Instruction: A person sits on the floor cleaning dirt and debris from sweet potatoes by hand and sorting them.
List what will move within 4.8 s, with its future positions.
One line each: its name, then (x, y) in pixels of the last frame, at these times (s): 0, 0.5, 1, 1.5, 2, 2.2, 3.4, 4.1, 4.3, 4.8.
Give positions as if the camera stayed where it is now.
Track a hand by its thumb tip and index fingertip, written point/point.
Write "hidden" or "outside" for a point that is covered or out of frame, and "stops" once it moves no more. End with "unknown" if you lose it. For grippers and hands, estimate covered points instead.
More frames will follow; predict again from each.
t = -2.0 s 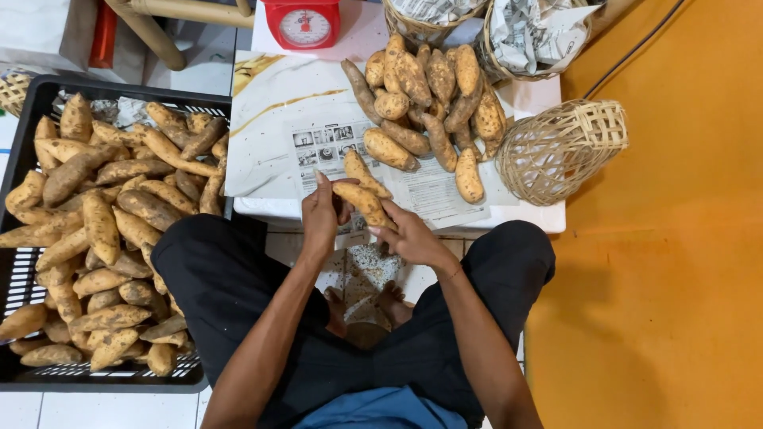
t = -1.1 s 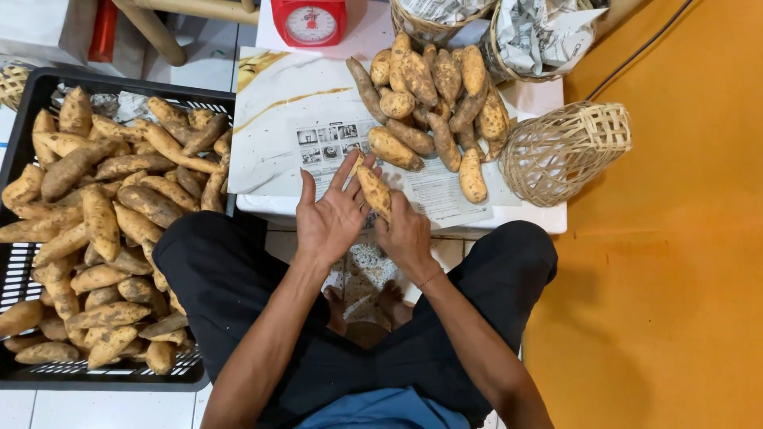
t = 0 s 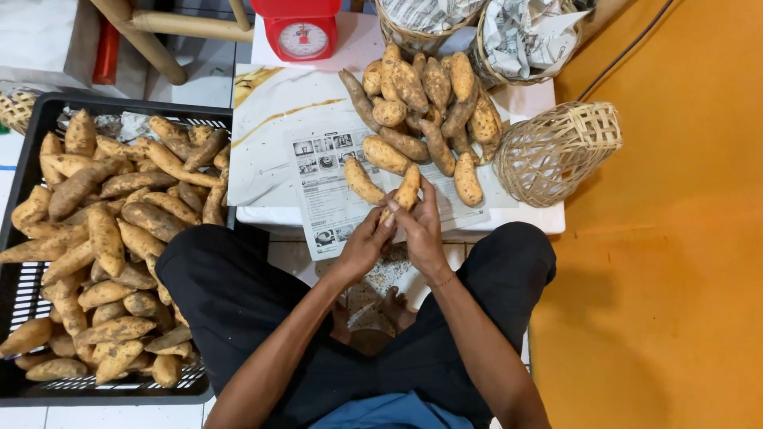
long tan sweet potato: (407, 192) (427, 244) (418, 236) (412, 204) (377, 187) (384, 192) (395, 210) (369, 198) (363, 199) (354, 28)
left hand: (391, 212)/(400, 209) (413, 246)/(421, 252) (405, 229)/(415, 244) (401, 222)/(393, 205) (370, 207)/(363, 191) (375, 211)/(368, 193) (388, 226)/(381, 208) (368, 194)/(361, 200) (360, 192)/(357, 202) (356, 189)/(360, 198)
right hand: (391, 202)/(411, 171) (478, 171)/(470, 202) (460, 182)/(457, 202) (411, 193)/(421, 180) (436, 210)/(442, 171) (438, 207)/(441, 164) (418, 183)/(410, 184) (400, 195)/(389, 196) (365, 219)/(367, 197) (351, 61)/(360, 47)

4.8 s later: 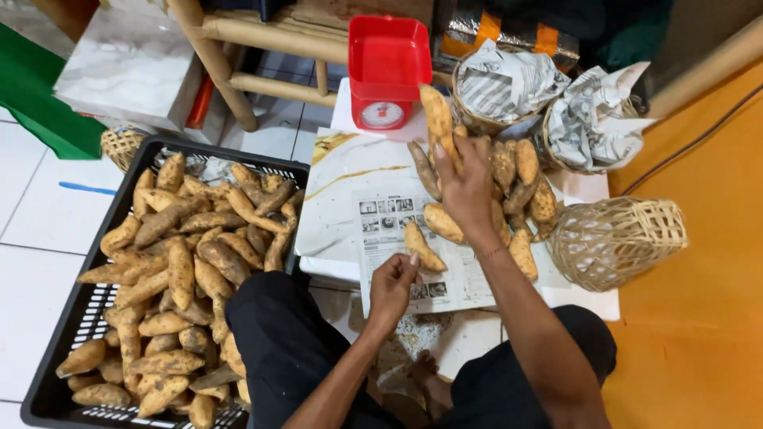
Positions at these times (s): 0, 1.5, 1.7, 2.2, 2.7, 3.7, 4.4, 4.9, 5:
long tan sweet potato: (440, 123) (401, 69) (401, 69) (401, 69) (401, 69) (401, 69) (401, 69) (401, 69) hidden
short curved yellow sweet potato: (422, 248) (422, 248) (422, 248) (434, 259) (450, 272) (451, 306) (448, 297) (459, 306) (462, 305)
left hand: (419, 261)/(421, 270) (412, 267)/(406, 244) (400, 281)/(411, 249) (413, 285)/(415, 269) (450, 291)/(451, 277) (451, 320)/(449, 305) (428, 284)/(451, 312) (446, 302)/(457, 314) (457, 309)/(460, 314)

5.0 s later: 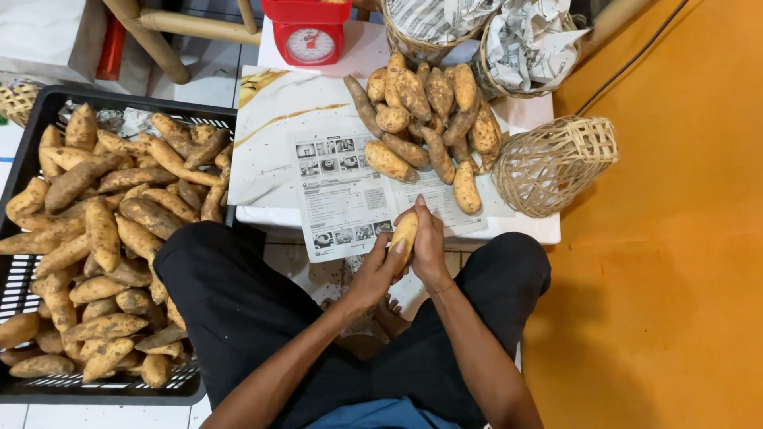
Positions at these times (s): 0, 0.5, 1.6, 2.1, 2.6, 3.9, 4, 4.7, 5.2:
short curved yellow sweet potato: (404, 237) (401, 232) (402, 235) (392, 245) (383, 237) (384, 240) (378, 228) (402, 234) (392, 225)
left hand: (397, 240)/(404, 246) (389, 257)/(393, 236) (404, 256)/(397, 248) (375, 226)/(401, 253) (367, 220)/(387, 246) (373, 227)/(388, 242) (366, 224)/(382, 241) (397, 244)/(398, 227) (367, 217)/(377, 257)
right hand: (423, 199)/(397, 222) (393, 213)/(402, 211) (423, 197)/(395, 219) (400, 207)/(389, 213) (372, 228)/(384, 216) (388, 214)/(388, 223) (367, 231)/(376, 216) (417, 197)/(405, 216) (417, 201)/(399, 207)

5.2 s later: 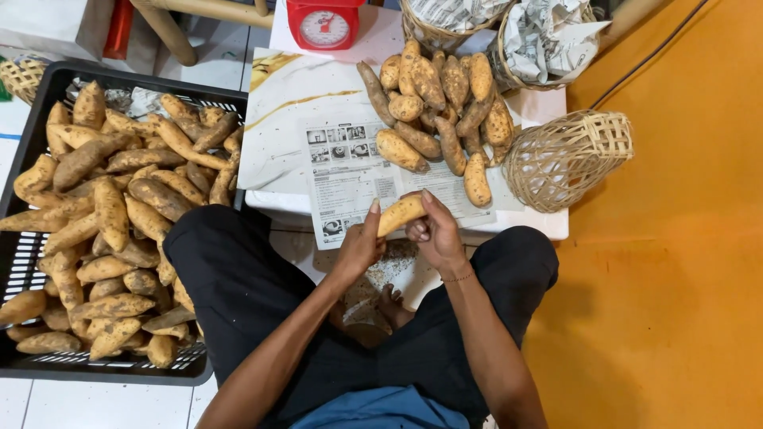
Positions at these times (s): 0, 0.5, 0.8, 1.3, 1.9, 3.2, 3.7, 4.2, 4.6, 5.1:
short curved yellow sweet potato: (399, 214) (396, 216) (390, 228) (391, 219) (388, 227) (396, 229) (375, 241) (404, 205) (407, 203) (406, 224)
left hand: (375, 206)/(383, 246) (400, 220)/(398, 227) (381, 204)/(389, 240) (369, 205)/(382, 236) (375, 215)/(383, 248) (366, 204)/(377, 246) (353, 192)/(359, 228) (365, 199)/(379, 206) (398, 219)/(402, 218) (412, 248)/(396, 230)
right hand: (426, 192)/(407, 197) (405, 199)/(398, 213) (402, 204)/(396, 218) (401, 202)/(393, 211) (384, 219)/(388, 208) (419, 192)/(412, 216) (377, 262)/(369, 220) (390, 215)/(389, 223) (397, 202)/(399, 197) (433, 186)/(407, 212)

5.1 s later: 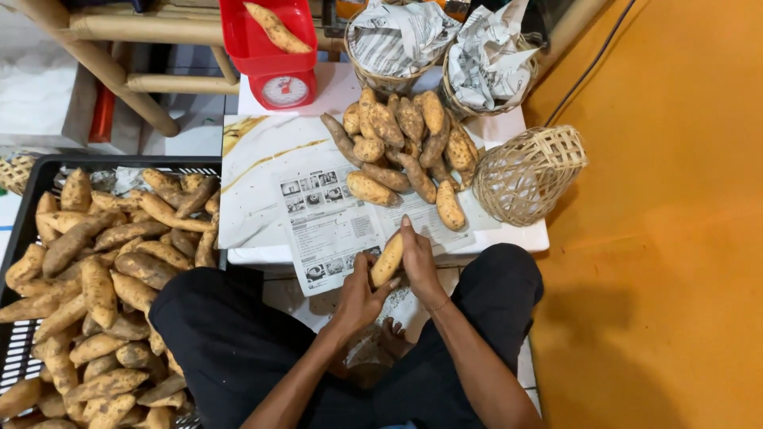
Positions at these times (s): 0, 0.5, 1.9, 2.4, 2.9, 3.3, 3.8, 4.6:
short curved yellow sweet potato: (389, 259) (392, 263) (373, 254) (374, 254) (370, 252) (373, 256) (363, 248) (376, 253)
left hand: (397, 282)/(380, 266) (379, 278)/(383, 268) (356, 243)/(375, 277) (358, 245)/(374, 277) (351, 241)/(371, 274) (357, 244)/(374, 278) (343, 239)/(367, 272) (383, 259)/(383, 261)
right hand: (409, 219)/(389, 247) (396, 227)/(392, 243) (392, 230)/(390, 221) (395, 228)/(394, 238) (386, 235)/(390, 229) (390, 233)/(390, 232) (404, 233)/(406, 255) (386, 239)/(377, 233)

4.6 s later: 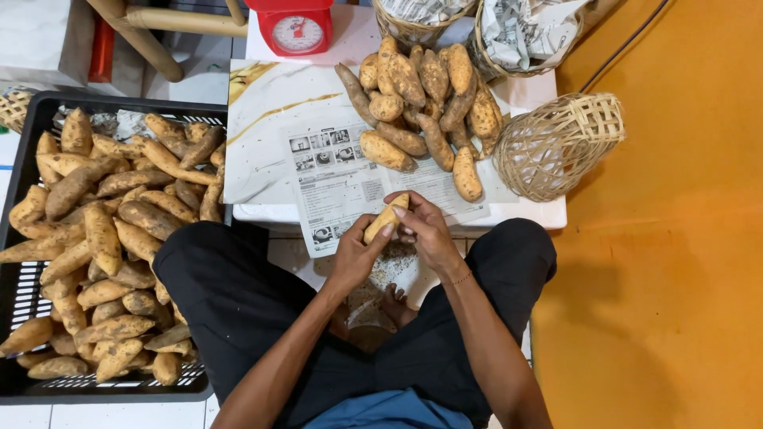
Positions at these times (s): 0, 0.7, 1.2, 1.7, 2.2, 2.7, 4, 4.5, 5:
left hand: (392, 226)/(392, 227) (391, 224)/(385, 215) (395, 227)/(387, 216) (397, 227)/(389, 216) (397, 228)/(387, 218) (391, 225)/(389, 222) (385, 220)/(394, 227) (357, 210)/(388, 217) (365, 215)/(392, 219)
right hand: (396, 205)/(387, 198) (395, 208)/(381, 188) (396, 205)/(382, 190) (397, 205)/(381, 191) (396, 204)/(381, 192) (415, 193)/(397, 190) (401, 206)/(388, 192) (428, 190)/(422, 205) (392, 203)/(388, 198)

